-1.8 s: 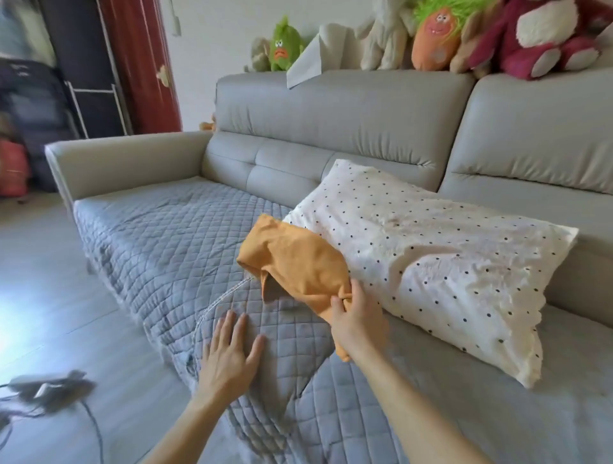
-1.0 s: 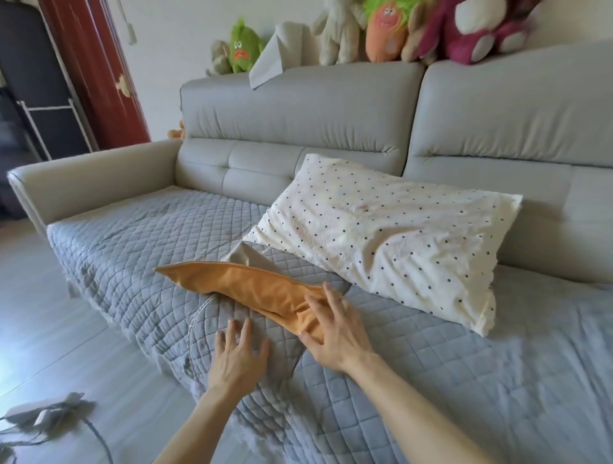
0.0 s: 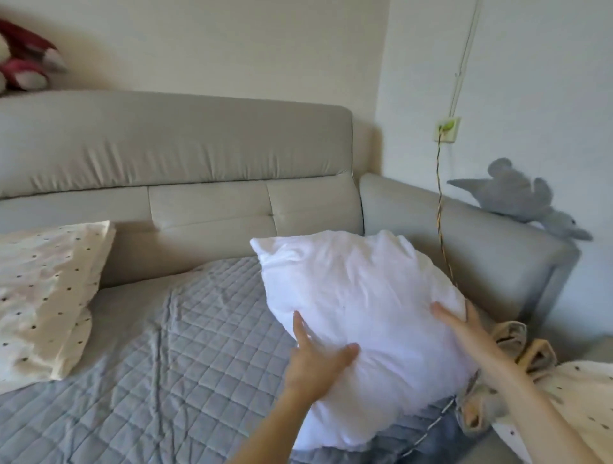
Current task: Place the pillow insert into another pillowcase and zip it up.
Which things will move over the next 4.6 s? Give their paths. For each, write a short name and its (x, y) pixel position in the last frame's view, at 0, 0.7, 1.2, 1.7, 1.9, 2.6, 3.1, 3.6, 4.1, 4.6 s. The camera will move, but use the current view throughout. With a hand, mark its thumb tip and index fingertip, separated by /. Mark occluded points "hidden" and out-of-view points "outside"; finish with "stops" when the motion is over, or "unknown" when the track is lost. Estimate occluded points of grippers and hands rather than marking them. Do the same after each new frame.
white pillow insert: (364, 330) (262, 383) (259, 366) (266, 365) (271, 360) (255, 366) (262, 349) (249, 361) (257, 382) (340, 282)
left hand: (361, 340)/(294, 311) (172, 365)/(146, 333) (240, 325)/(230, 298) (230, 318)/(233, 317) (234, 347)/(238, 327) (227, 280)/(226, 262) (253, 298)/(241, 286) (209, 310)/(198, 275) (223, 398)/(194, 344) (309, 282)/(306, 258)
right hand: (425, 301)/(454, 299) (350, 332)/(354, 297) (277, 313)/(303, 289) (314, 279)/(319, 309) (328, 255)/(337, 268) (279, 270)/(289, 255) (259, 296)/(275, 283) (288, 311)/(312, 274) (288, 398)/(314, 348) (384, 292)/(382, 269)

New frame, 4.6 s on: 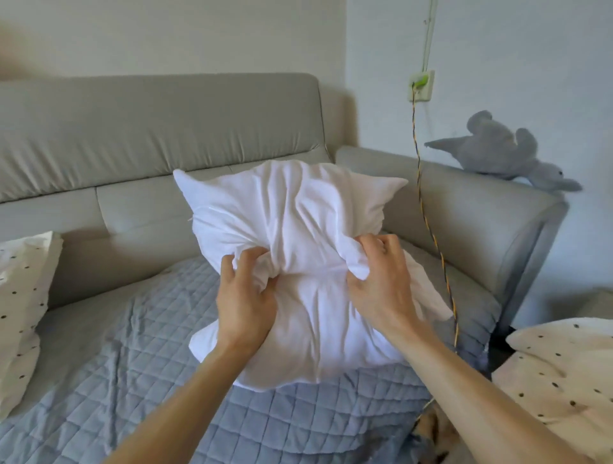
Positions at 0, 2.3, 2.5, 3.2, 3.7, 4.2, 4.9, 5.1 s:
white pillow insert: (306, 273) (335, 224) stops
orange and grey pillowcase: (436, 432) (436, 432) (457, 385) (426, 249) (171, 313) (142, 362) (151, 336) (136, 389)
left hand: (271, 277)/(265, 250) (419, 307)/(416, 282) (417, 315)/(415, 291) (329, 361)/(332, 330) (127, 420)/(138, 380) (118, 426)/(119, 398) (111, 395)/(63, 339) (83, 361)/(92, 352)
right hand: (358, 277)/(353, 252) (467, 359)/(466, 364) (482, 339)/(486, 340) (439, 247)/(432, 200) (226, 268)/(209, 236) (136, 427)/(172, 326) (187, 326)/(189, 319) (184, 331)/(179, 338)

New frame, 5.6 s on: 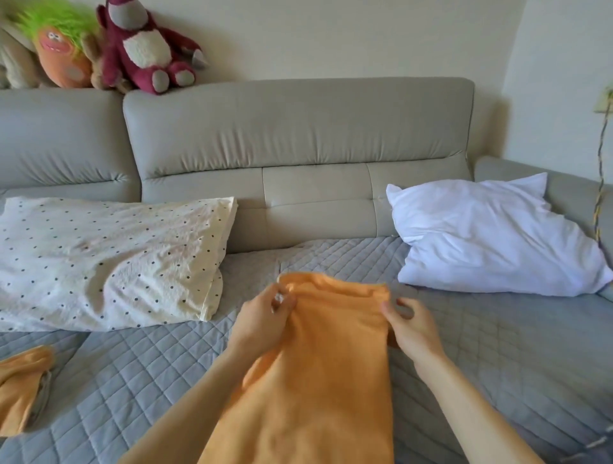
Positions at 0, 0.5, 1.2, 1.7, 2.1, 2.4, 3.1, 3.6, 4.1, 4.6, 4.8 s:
orange and grey pillowcase: (321, 373) (319, 398) (342, 392) (371, 377) (323, 381) (339, 365) (321, 336) (330, 359) (349, 377) (324, 339) (329, 355)
left hand: (294, 294)/(291, 293) (285, 355)/(276, 351) (306, 347)/(297, 342) (291, 358)/(304, 322) (258, 363)/(249, 351) (292, 311)/(291, 290) (260, 317)/(247, 294) (244, 315)/(250, 304) (265, 293)/(265, 287) (243, 252)/(239, 240) (274, 288)/(263, 274)
right hand: (379, 298)/(390, 297) (371, 341)/(380, 335) (368, 320)/(359, 313) (419, 280)/(420, 276) (333, 273)/(347, 258) (392, 374)/(395, 348) (389, 275)/(389, 258) (429, 324)/(420, 301) (369, 361)/(373, 335) (398, 334)/(405, 317) (417, 348)/(425, 327)

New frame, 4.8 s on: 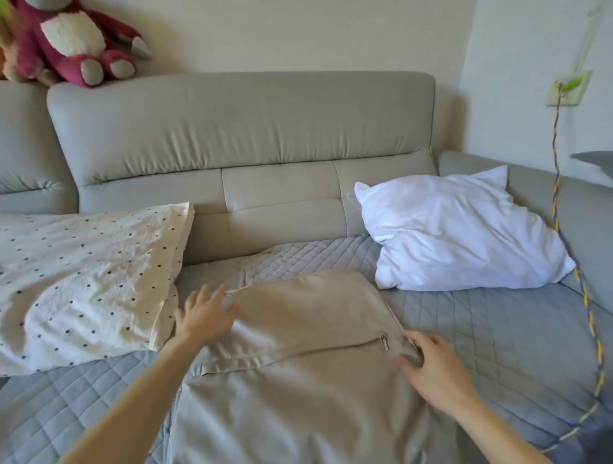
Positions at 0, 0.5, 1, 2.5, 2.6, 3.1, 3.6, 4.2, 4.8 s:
orange and grey pillowcase: (302, 373) (308, 393) (306, 391) (312, 397) (310, 398) (302, 384) (300, 344) (303, 365) (304, 364)
left hand: (236, 303)/(225, 288) (354, 391)/(345, 343) (376, 352)/(375, 346) (286, 353)/(284, 360) (247, 357)/(244, 365) (193, 364)/(192, 359) (193, 289)/(197, 272) (258, 354)/(249, 355) (230, 334)/(233, 333)
right hand: (394, 359)/(401, 334) (412, 379)/(430, 361) (398, 368)/(401, 349) (396, 355)/(401, 357) (396, 363)/(403, 356) (386, 341)/(385, 336) (384, 278)/(368, 267) (347, 352)/(344, 340) (365, 326)/(360, 322)

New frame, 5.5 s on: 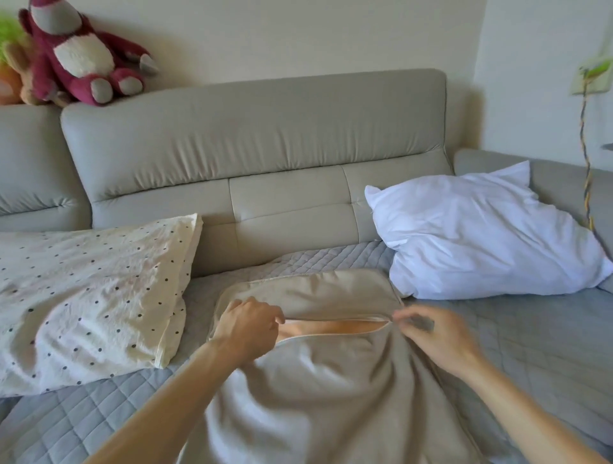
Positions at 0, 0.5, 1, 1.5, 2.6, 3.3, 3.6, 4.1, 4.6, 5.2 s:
white pillow insert: (479, 236) (468, 237) (474, 230) (361, 361) (301, 399) (311, 405) (311, 391) (299, 383) (293, 397) (317, 394)
orange and grey pillowcase: (321, 368) (317, 315) stops
left hand: (274, 314)/(286, 314) (419, 262)/(401, 256) (440, 206)/(432, 197) (289, 326)/(249, 337) (294, 338)/(280, 303) (304, 349)/(295, 318) (310, 337)/(303, 311) (239, 307)/(226, 296) (190, 306)/(197, 296) (252, 318)/(236, 304)
right hand: (400, 326)/(393, 321) (446, 367)/(449, 346) (451, 350)/(450, 331) (546, 329)/(507, 313) (328, 353)/(347, 314) (314, 347)/(341, 320) (316, 309)/(313, 276) (326, 306)/(366, 277) (309, 285)/(319, 251) (304, 313)/(320, 285)

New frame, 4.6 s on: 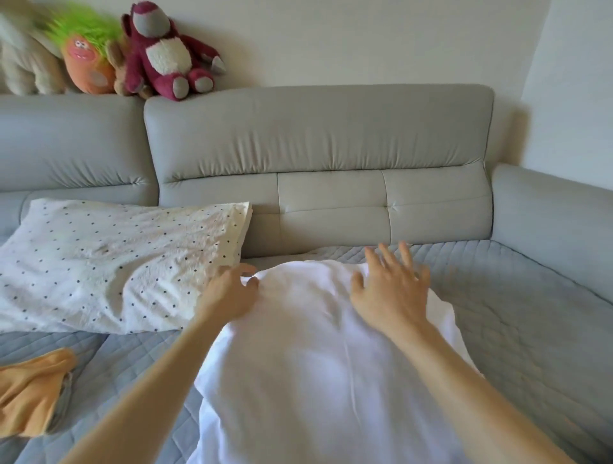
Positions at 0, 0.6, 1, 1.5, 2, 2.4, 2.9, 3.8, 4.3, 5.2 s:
white pillow insert: (326, 368) (337, 367) (335, 369) (324, 366) (328, 349) (332, 361) (333, 398) (362, 374) (365, 372) (365, 360)
orange and grey pillowcase: (411, 321) (411, 321) (411, 321) (411, 321) (411, 321) (411, 321) (411, 321) (365, 284) (362, 284) (344, 277)
left hand: (254, 279)/(258, 271) (298, 297)/(283, 284) (279, 300)/(259, 288) (222, 294)/(220, 305) (212, 269)/(218, 279) (278, 284)/(259, 266) (307, 283)/(304, 264) (374, 313)/(375, 305) (368, 308)/(369, 308) (373, 294)/(373, 285)
right hand: (358, 273)/(367, 246) (344, 298)/(358, 277) (333, 309)/(341, 292) (379, 275)/(403, 290) (285, 290)/(291, 272) (373, 284)/(405, 267) (377, 358)/(392, 312) (447, 355)/(436, 331) (423, 353)/(424, 327) (408, 335)/(427, 297)

